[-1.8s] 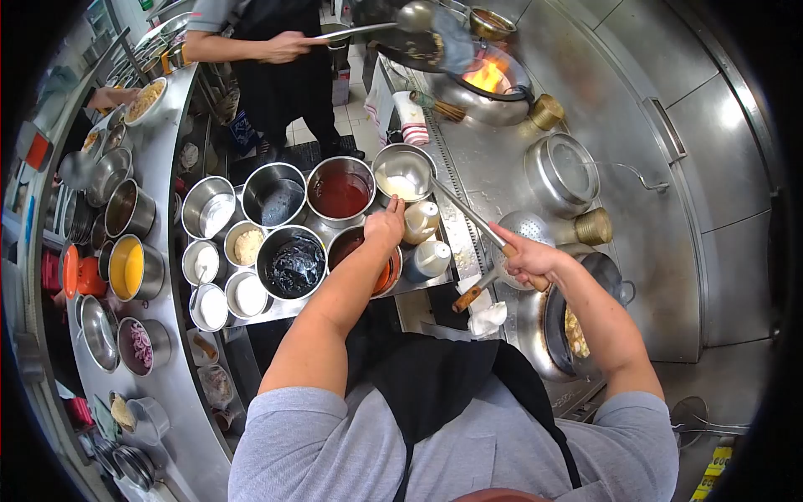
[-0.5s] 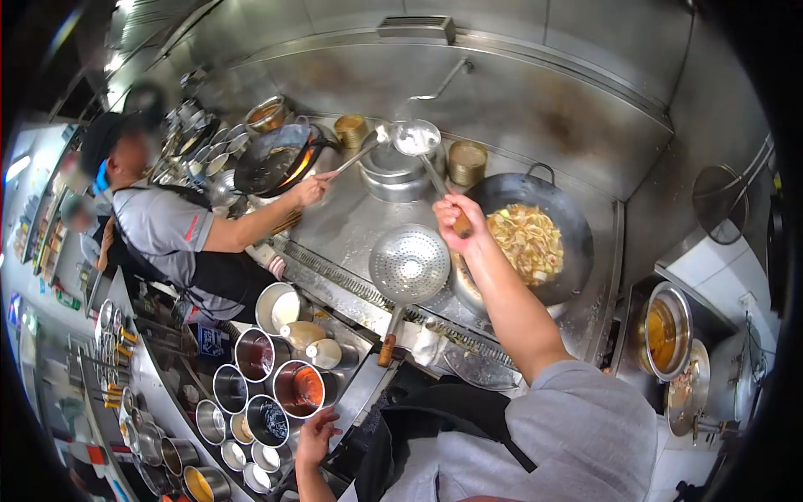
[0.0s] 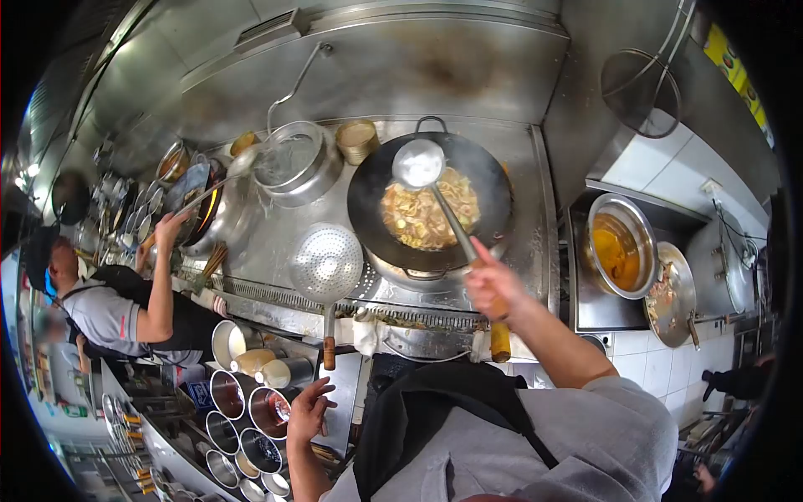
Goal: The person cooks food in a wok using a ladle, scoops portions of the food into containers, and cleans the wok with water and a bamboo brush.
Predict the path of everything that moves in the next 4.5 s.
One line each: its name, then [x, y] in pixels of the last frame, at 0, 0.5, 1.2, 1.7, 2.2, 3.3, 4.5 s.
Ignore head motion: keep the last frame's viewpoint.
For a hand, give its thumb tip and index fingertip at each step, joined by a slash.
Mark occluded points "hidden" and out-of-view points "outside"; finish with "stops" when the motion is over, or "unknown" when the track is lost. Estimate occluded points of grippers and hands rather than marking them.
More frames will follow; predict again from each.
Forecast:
long steel ladle with wooden handle: [448, 213] [478, 239] [448, 277] [453, 268] [454, 271] [481, 255] [458, 275]
left hand: [324, 399]/[326, 380] [359, 413]/[370, 393] [356, 467]/[357, 458] [339, 422]/[337, 410] [334, 432]/[336, 419] [336, 441]/[336, 430] [328, 443]/[329, 435]
right hand: [470, 272]/[469, 237] [494, 284]/[494, 256] [475, 320]/[475, 285] [488, 319]/[487, 283] [501, 337]/[494, 293] [520, 324]/[511, 280] [453, 329]/[468, 292]

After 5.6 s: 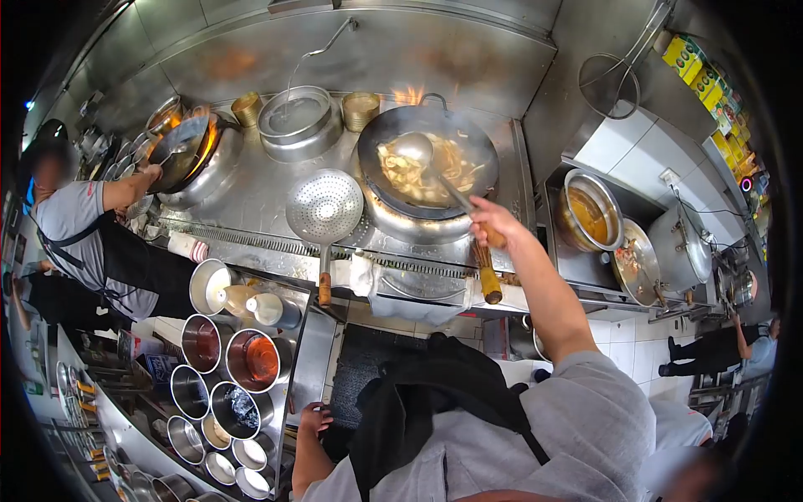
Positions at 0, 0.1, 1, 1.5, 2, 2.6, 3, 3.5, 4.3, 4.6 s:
long steel ladle with wooden handle: [449, 188] [468, 175] [475, 150] [360, 115] [302, 118] [332, 141] [246, 253] [224, 283] [214, 296] [216, 288]
left hand: [320, 413]/[320, 403] [320, 411]/[321, 401] [327, 439]/[328, 430] [315, 440]/[313, 429] [361, 459]/[356, 450] [213, 351]/[209, 339] [232, 322]/[218, 308] [231, 323]/[218, 309] [233, 351]/[211, 334] [247, 357]/[234, 334]
right hand: [470, 224]/[473, 200] [473, 216]/[481, 187] [490, 228]/[496, 189] [373, 157]/[377, 138] [307, 119]/[312, 119] [381, 197]/[371, 165] [321, 267]/[295, 242] [280, 271]/[247, 265] [272, 323]/[255, 291] [263, 317]/[254, 291]

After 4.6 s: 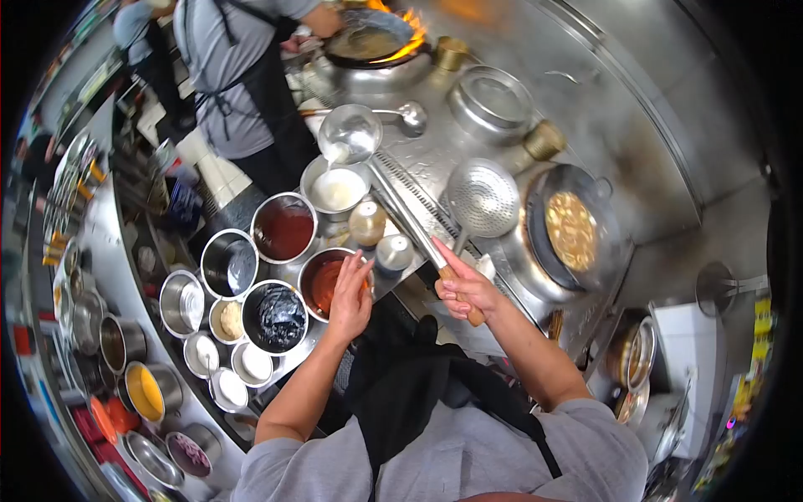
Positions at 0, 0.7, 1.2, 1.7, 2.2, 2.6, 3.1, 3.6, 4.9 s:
long steel ladle with wooden handle: [401, 211] [609, 272] [612, 277] [611, 270] [627, 273] [616, 288] [610, 296] [615, 277] [613, 273]
left hand: [364, 292]/[373, 263] [456, 311]/[474, 295] [507, 338]/[526, 328] [382, 362]/[384, 356] [382, 342]/[386, 338] [396, 316]/[401, 312] [378, 319]/[384, 315] [376, 318]/[383, 312] [426, 329]/[431, 322]
right hand: [446, 282]/[436, 244] [598, 329]/[611, 299] [599, 328]/[610, 302] [591, 321]/[605, 296] [603, 314]/[621, 291] [595, 328]/[611, 304] [590, 336]/[601, 312] [589, 318]/[605, 295] [604, 322]/[612, 296]

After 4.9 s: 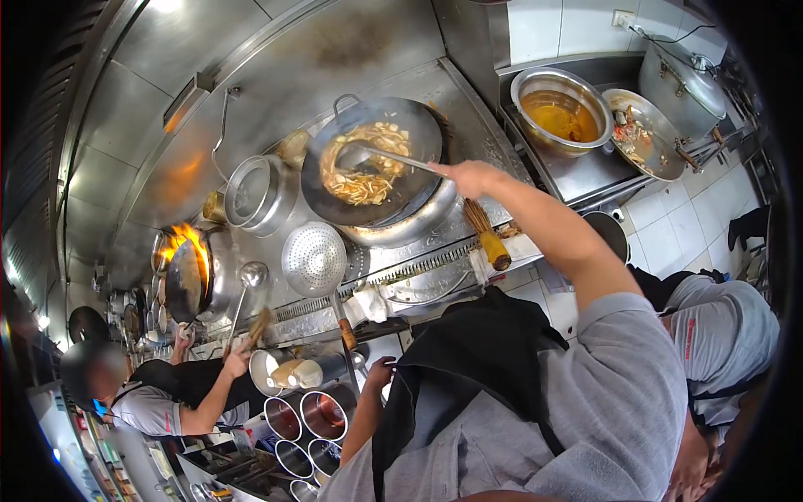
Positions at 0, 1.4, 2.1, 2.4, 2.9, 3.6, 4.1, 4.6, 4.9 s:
long steel ladle with wooden handle: [399, 159] [399, 191] [420, 160] [330, 230] outside outside outside stops
left hand: [394, 368]/[395, 357] [392, 399]/[397, 393] [418, 399]/[414, 393] [455, 448]/[453, 442] [468, 486]/[461, 479] [491, 477]/[487, 472] [478, 482]/[473, 478] [469, 485]/[462, 480] [463, 489]/[456, 483]
right hand: [463, 183]/[433, 162] [457, 238]/[441, 204] [465, 202]/[454, 174] [392, 258]/[376, 243] outside outside outside stops

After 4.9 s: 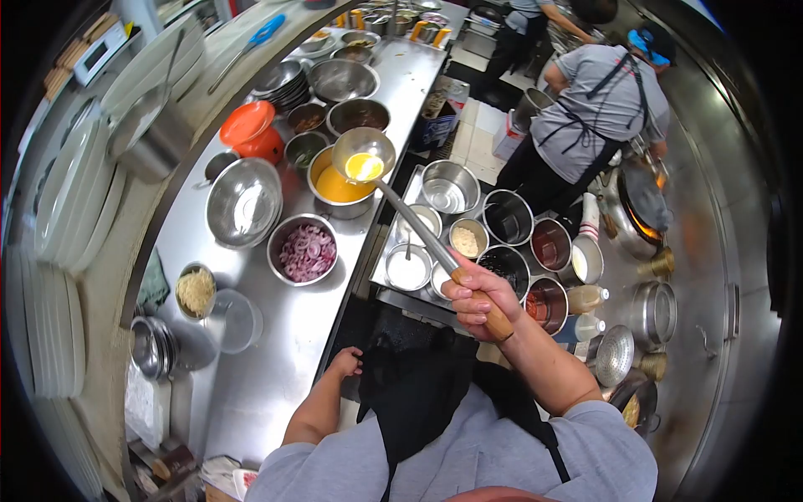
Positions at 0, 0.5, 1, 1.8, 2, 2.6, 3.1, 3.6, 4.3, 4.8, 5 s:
long steel ladle with wooden handle: [413, 222] [517, 205] [647, 384] [648, 484] [649, 479] [655, 474] [658, 469] [610, 482] [625, 459] [614, 461] [610, 462]
left hand: [354, 362]/[362, 353] [367, 344]/[373, 338] [399, 353]/[402, 353] [501, 371]/[504, 370] [496, 354]/[497, 353] [521, 355]/[524, 358] [515, 354]/[514, 355] [491, 366]/[489, 365] [338, 410]/[337, 399] [280, 277]/[287, 258] [279, 189]/[285, 172]
right hand: [466, 277]/[443, 245] [542, 270]/[529, 235] [632, 444]/[638, 414] [629, 501]/[636, 494] [631, 499]/[637, 492] [639, 483]/[643, 483] [634, 479]/[645, 479] [575, 485]/[587, 485] [597, 471]/[608, 465] [588, 472]/[601, 473] [533, 461]/[547, 457]

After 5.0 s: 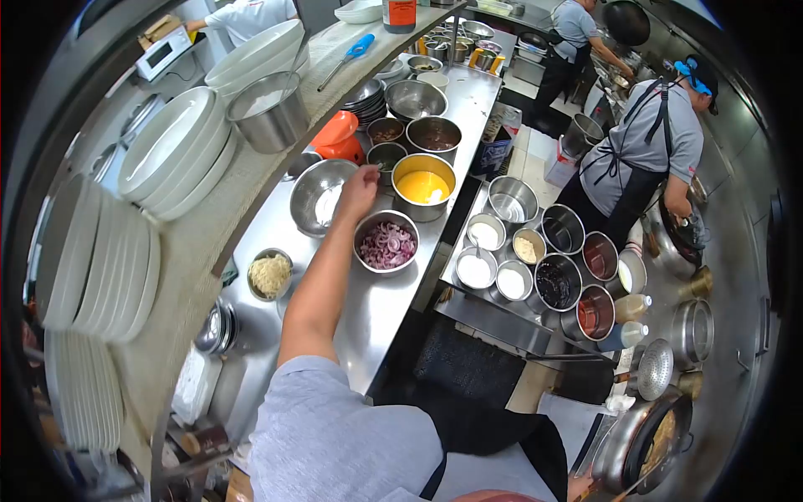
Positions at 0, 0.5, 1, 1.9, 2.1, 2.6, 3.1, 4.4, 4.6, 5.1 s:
long steel ladle with wooden handle: [640, 479] [640, 479] [640, 479] [640, 479] [640, 479] [642, 496] outside outside [678, 483] [649, 500]
handful of green scallion pieces: hidden hidden hidden [400, 192] [506, 286] [706, 431] hidden [667, 444] [657, 443] [657, 443]
left hand: [370, 184]/[375, 170] [383, 160]/[386, 159] [379, 175]/[377, 172] [427, 188]/[420, 192] [537, 302]/[532, 307] [710, 437]/[715, 436] unknown
right hand: [574, 468]/[587, 465] [543, 485]/[552, 478] [527, 494]/[538, 482] outside/[588, 501] outside outside outside outside outside/[661, 501] outside

